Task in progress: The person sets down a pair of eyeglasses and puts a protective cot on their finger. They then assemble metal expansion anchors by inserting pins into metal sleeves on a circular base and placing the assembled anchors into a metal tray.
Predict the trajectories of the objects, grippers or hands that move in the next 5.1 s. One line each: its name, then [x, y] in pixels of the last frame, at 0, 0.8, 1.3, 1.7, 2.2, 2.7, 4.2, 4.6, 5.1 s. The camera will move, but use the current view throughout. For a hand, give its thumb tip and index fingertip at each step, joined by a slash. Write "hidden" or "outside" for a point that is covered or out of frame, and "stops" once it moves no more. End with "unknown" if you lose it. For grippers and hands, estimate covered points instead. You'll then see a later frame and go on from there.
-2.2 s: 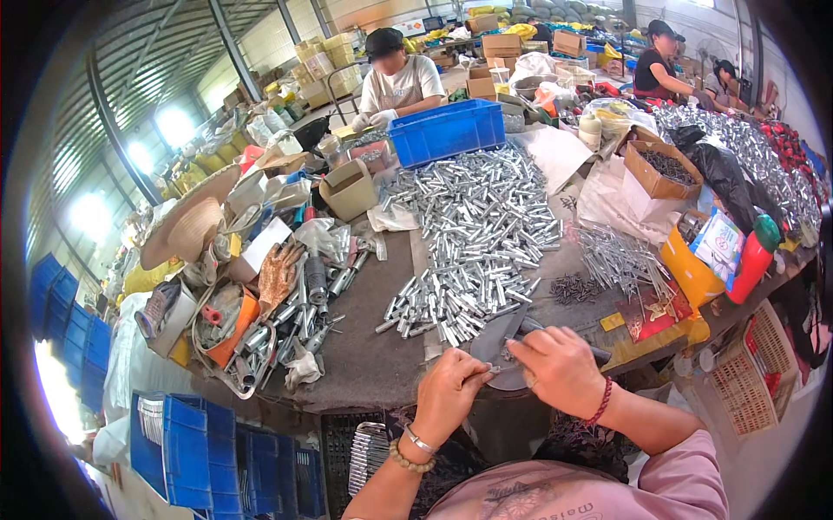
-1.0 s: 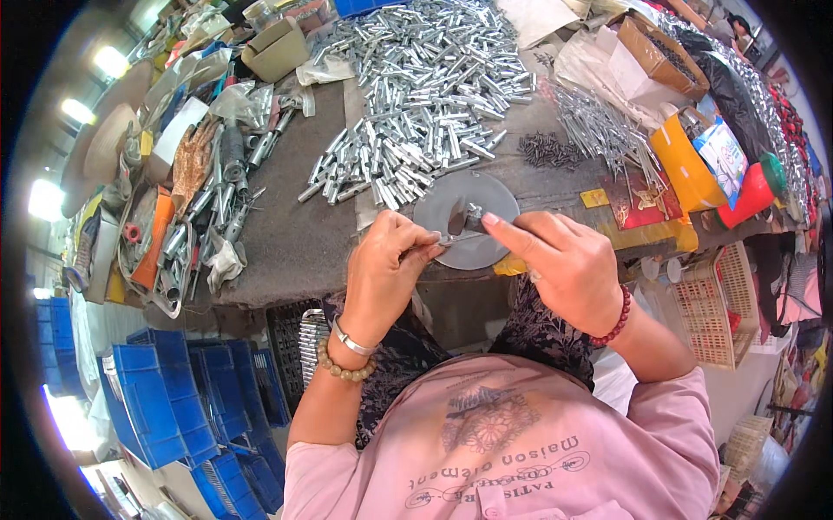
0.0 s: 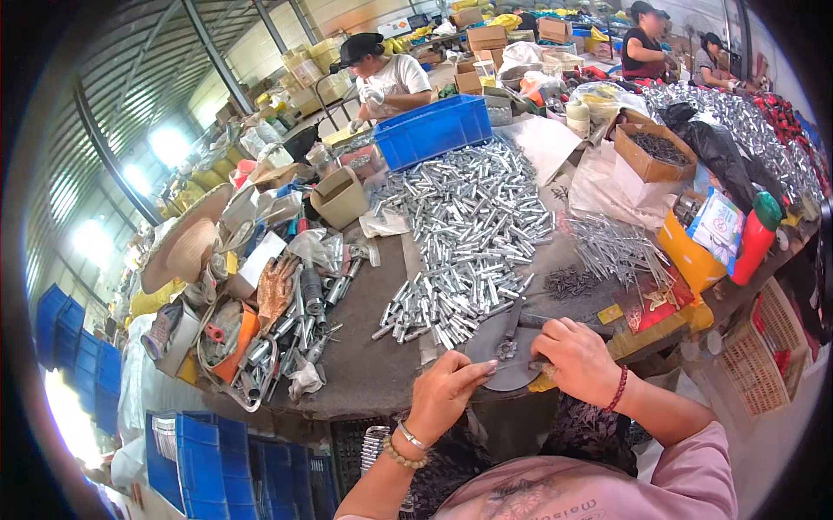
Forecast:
dark-handled hammer: [536, 321] [536, 321] [536, 321] [539, 335] [515, 345] [517, 339] [521, 336] [524, 332] [528, 336]
silver sleeve with pin fitted: [497, 368] [496, 371] [495, 369] [494, 376] [493, 367] [491, 367] [365, 426] [376, 485] hidden
left hand: [483, 381]/[494, 362] [484, 381]/[493, 363] [484, 378]/[492, 362] [485, 386]/[494, 371] [482, 379]/[478, 368] [482, 376]/[477, 367] [360, 429]/[343, 417] [379, 482]/[368, 482] [383, 479]/[364, 476]
right hand: [550, 363]/[539, 350] [540, 371]/[533, 364] [538, 367]/[527, 360] [558, 353]/[547, 330] [565, 353]/[535, 328] [558, 348]/[527, 329] [543, 361]/[529, 337] [544, 347]/[535, 324] [547, 370]/[533, 347]

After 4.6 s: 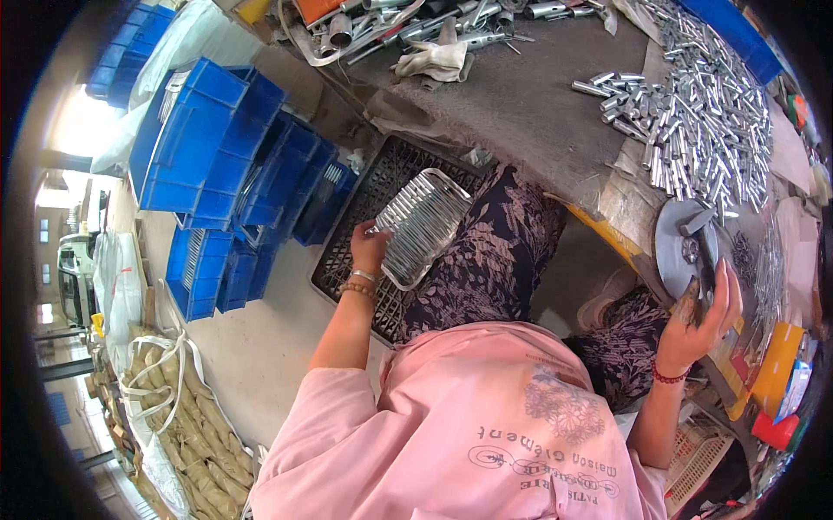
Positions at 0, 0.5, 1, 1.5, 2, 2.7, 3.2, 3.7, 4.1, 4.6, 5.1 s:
dark-handled hammer: [704, 250] [699, 253] [707, 262] [713, 261] [717, 256] [723, 254] [729, 247] [733, 256] [741, 245] [768, 287] [768, 287]
silver metal sleeve: hidden hidden hidden hidden hidden hidden hidden hidden hidden [556, 85] [632, 161]
left hand: [388, 229]/[376, 221] [393, 228]/[376, 212] [406, 102]/[372, 72] [554, 129]/[539, 79] [556, 131]/[545, 84] [559, 135]/[546, 88] [573, 131]/[552, 88] [569, 136]/[551, 87] [564, 98]/[575, 64] [555, 98]/[570, 73] [637, 170]/[640, 136]
right hand: [699, 281]/[723, 259] [677, 298]/[698, 270] [666, 293]/[692, 263] [664, 297]/[685, 271] [668, 293]/[683, 263] [667, 297]/[683, 269] [667, 295]/[685, 269] [664, 299]/[681, 273] [679, 285]/[697, 257] [672, 305]/[697, 275] [744, 261]/[750, 261]

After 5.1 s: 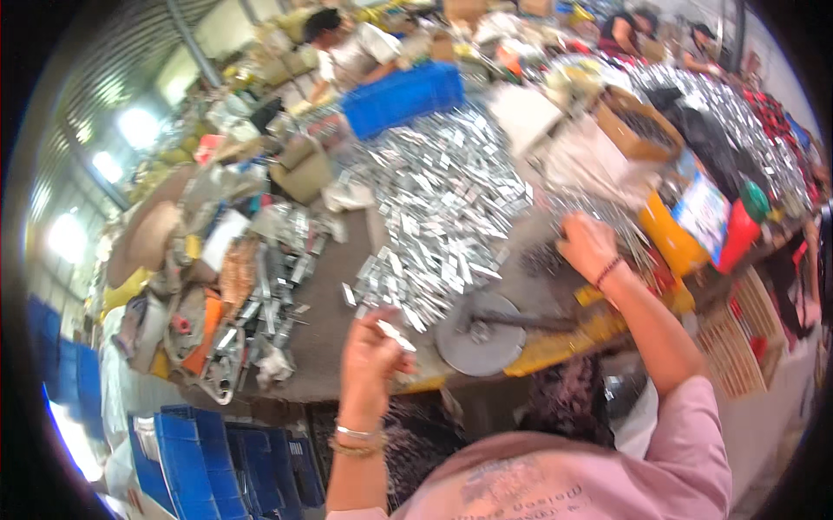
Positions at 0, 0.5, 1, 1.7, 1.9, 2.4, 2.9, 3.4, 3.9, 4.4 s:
dark-handled hammer: [510, 320] [510, 320] [510, 320] [510, 320] [510, 320] [510, 320] [510, 320] [510, 320] [510, 320] [490, 317]
silver metal sleeve: [394, 335] [437, 346] [449, 347] [454, 347] [455, 347] [456, 351] [460, 351] [458, 345] [457, 352] [456, 355]
left hand: [398, 341]/[389, 313] [440, 354]/[437, 344] [446, 357]/[442, 349] [445, 357]/[444, 344] [446, 357]/[446, 344] [453, 357]/[451, 348] [452, 359]/[452, 349] [453, 354]/[452, 344] [456, 358]/[454, 351] [454, 357]/[448, 350]
right hand: [562, 243]/[567, 234] [567, 249]/[568, 240] [513, 355]/[503, 343] [497, 350]/[488, 342] [498, 349]/[488, 341] [530, 290]/[522, 281] [530, 261]/[520, 256] [484, 340]/[471, 334] [477, 356]/[475, 350] [526, 328]/[507, 296]

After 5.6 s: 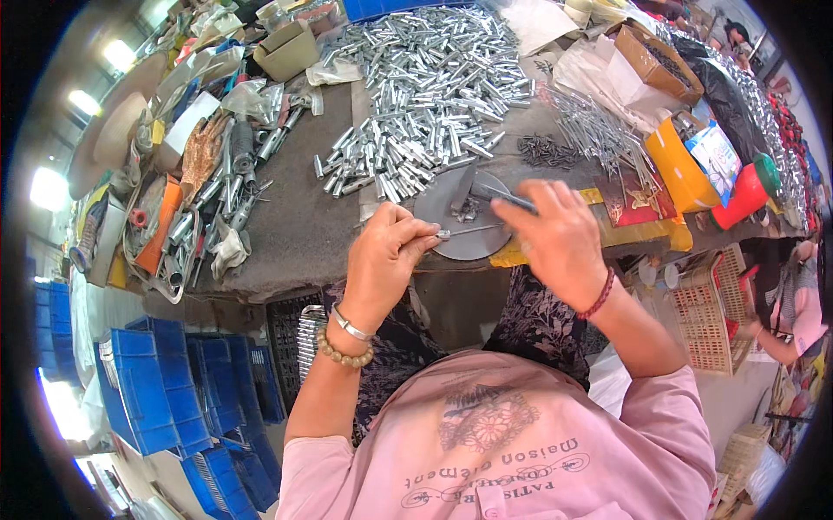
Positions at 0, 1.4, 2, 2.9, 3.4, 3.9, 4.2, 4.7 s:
dark-handled hammer: [497, 195] [493, 197] [493, 197] [508, 192] [534, 177] stops
silver metal sleeve: [440, 234] [283, 373] [313, 367] hidden hidden hidden hidden hidden
silver metal sleeve: hidden hidden hidden [343, 194] [347, 187] [429, 229] [435, 228] [441, 230]
thin metal pin: hidden hidden hidden hidden hidden [555, 116] [532, 141] [473, 231]
left hand: [429, 244]/[431, 230] [287, 366]/[272, 363] [320, 362]/[303, 363] [349, 204]/[341, 200] [337, 201]/[349, 178] [438, 238]/[429, 227] [445, 236]/[438, 218] [434, 242]/[430, 231]
right hand: [529, 226]/[499, 199] [502, 222]/[517, 173] [503, 222]/[518, 174] [485, 260]/[489, 206] [565, 142]/[569, 131] [562, 135]/[571, 128] [537, 153]/[535, 135] [499, 245]/[492, 234]

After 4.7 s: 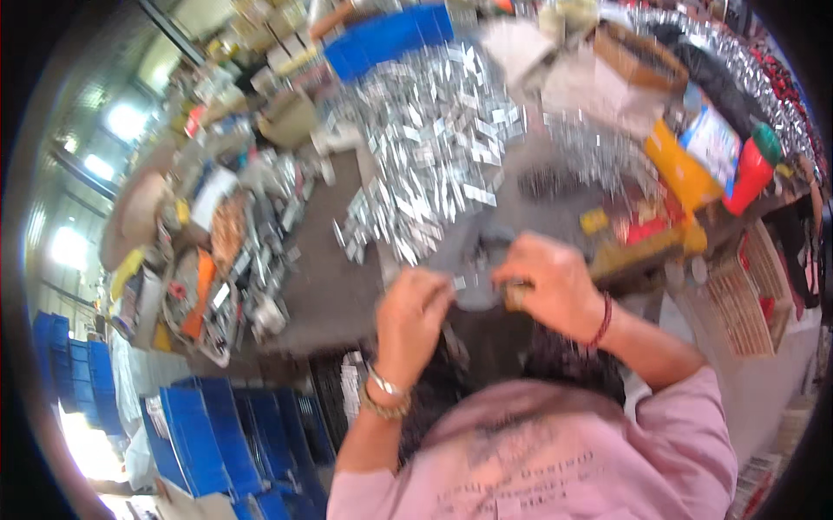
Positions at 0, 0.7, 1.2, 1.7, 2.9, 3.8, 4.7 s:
right hand: [510, 287]/[501, 279] [508, 284]/[499, 280] [503, 280]/[490, 275] [539, 206]/[539, 196] [557, 205]/[547, 190] [461, 285]/[432, 257] [482, 279]/[462, 250]

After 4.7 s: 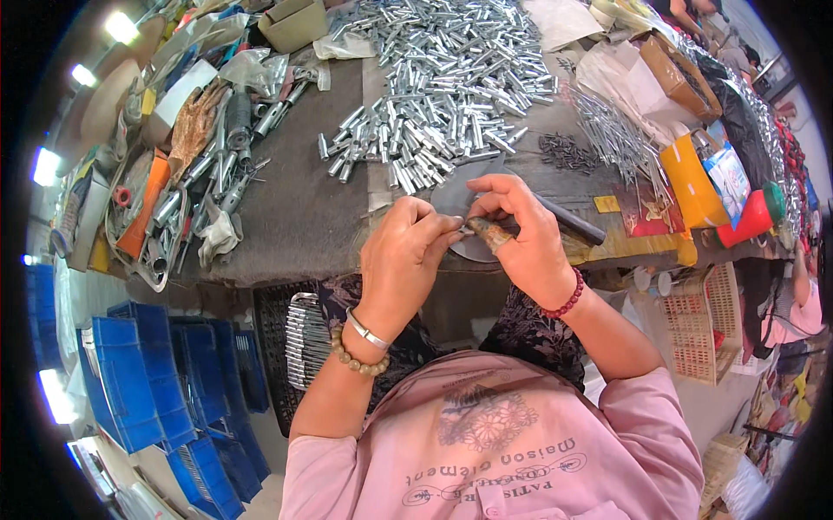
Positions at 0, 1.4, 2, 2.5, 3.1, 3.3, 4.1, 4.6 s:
dark-handled hammer: [547, 211] [525, 205] [517, 197] stops
silver metal sleeve: [462, 229] [457, 227] [457, 236] [457, 240] [270, 314] [286, 367] hidden hidden
thin metal pin: hidden [495, 226] [492, 247] [475, 284] [293, 329] hidden hidden hidden
left hand: [450, 235]/[449, 222] [449, 235]/[448, 221] [449, 242]/[449, 225] [446, 263]/[425, 226] [283, 327]/[263, 317] [291, 366]/[277, 365] [240, 336]/[238, 334] [312, 171]/[320, 141]
right hand: [485, 229]/[474, 191] [545, 249]/[522, 212] [529, 267]/[525, 252] [490, 319]/[475, 300] [526, 244]/[511, 215] [524, 239]/[508, 211] [517, 267]/[492, 242] [512, 282]/[493, 257]

